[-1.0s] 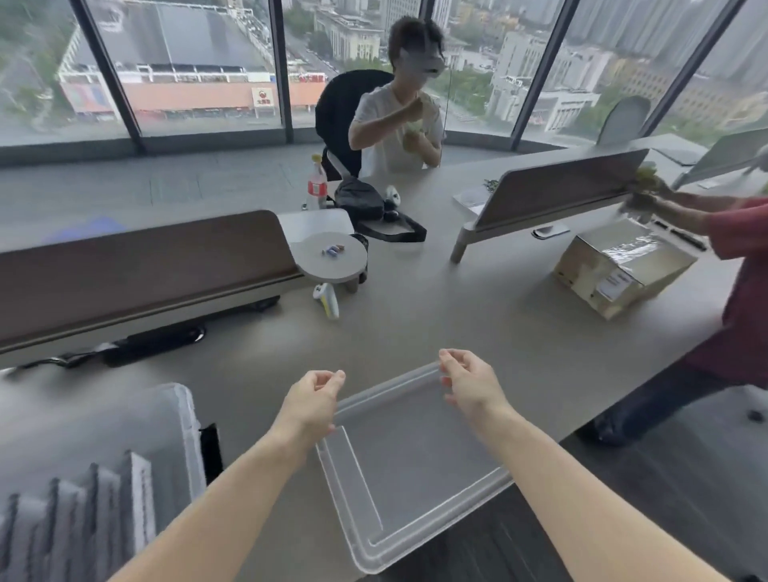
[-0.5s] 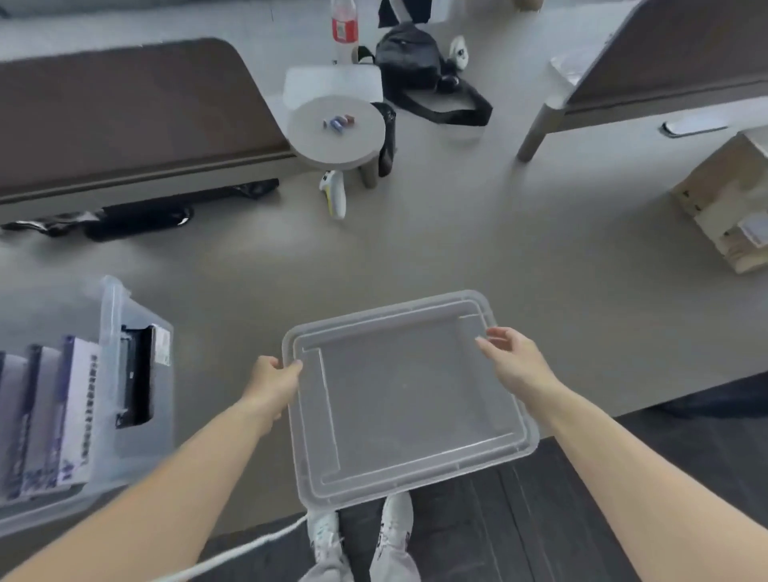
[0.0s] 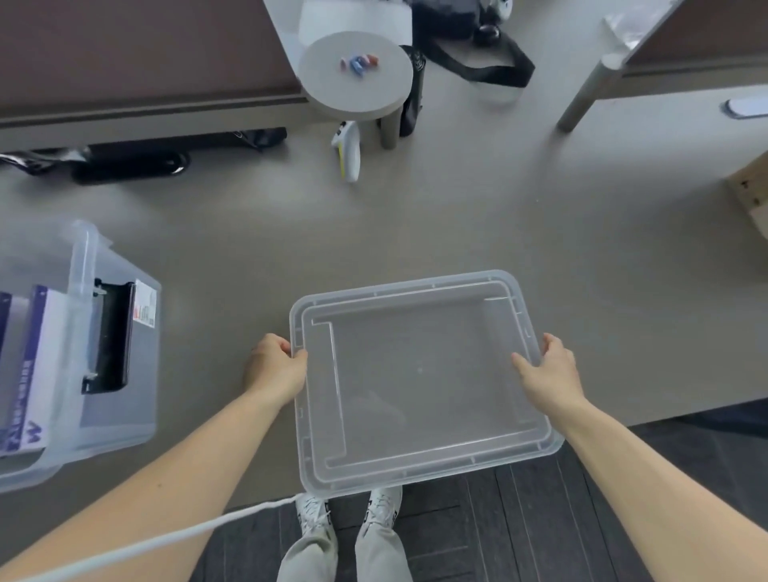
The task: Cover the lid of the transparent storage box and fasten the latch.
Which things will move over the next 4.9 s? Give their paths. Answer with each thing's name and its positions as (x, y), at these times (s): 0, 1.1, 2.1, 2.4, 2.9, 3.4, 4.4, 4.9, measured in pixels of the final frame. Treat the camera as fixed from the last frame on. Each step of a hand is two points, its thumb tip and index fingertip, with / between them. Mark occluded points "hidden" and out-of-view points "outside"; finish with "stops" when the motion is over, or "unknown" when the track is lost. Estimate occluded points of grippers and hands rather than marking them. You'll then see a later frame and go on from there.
transparent plastic box lid: (420, 380) hidden hidden hidden outside outside outside outside
right hand: (512, 354)/(544, 335) outside outside outside outside outside (26, 323)/(44, 315) (37, 326)/(53, 317)

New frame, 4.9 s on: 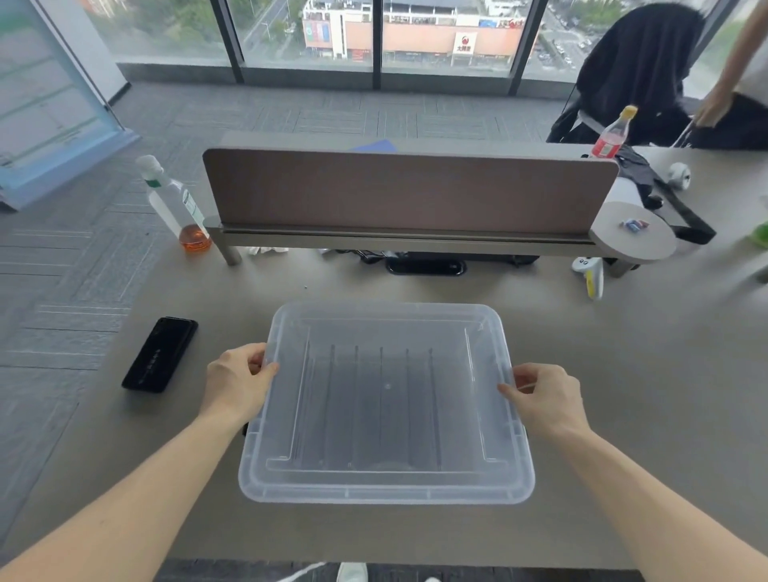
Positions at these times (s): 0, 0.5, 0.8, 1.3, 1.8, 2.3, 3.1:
black box latch: hidden hidden hidden (522, 396) (520, 392) (514, 391) (505, 379)
black box latch: (253, 417) (253, 417) (253, 417) (253, 400) (253, 394) (261, 388) (260, 380)
left hand: (273, 362)/(275, 351) (275, 362)/(276, 352) (272, 352)/(240, 342) (277, 383)/(278, 393) (268, 372)/(263, 371) (258, 386)/(268, 374) (383, 394)/(376, 334)
right hand: (504, 385)/(504, 380) (503, 386)/(504, 379) (501, 389)/(536, 368) (504, 396)/(502, 408) (509, 386)/(516, 419) (536, 401)/(530, 422) (395, 404)/(394, 346)

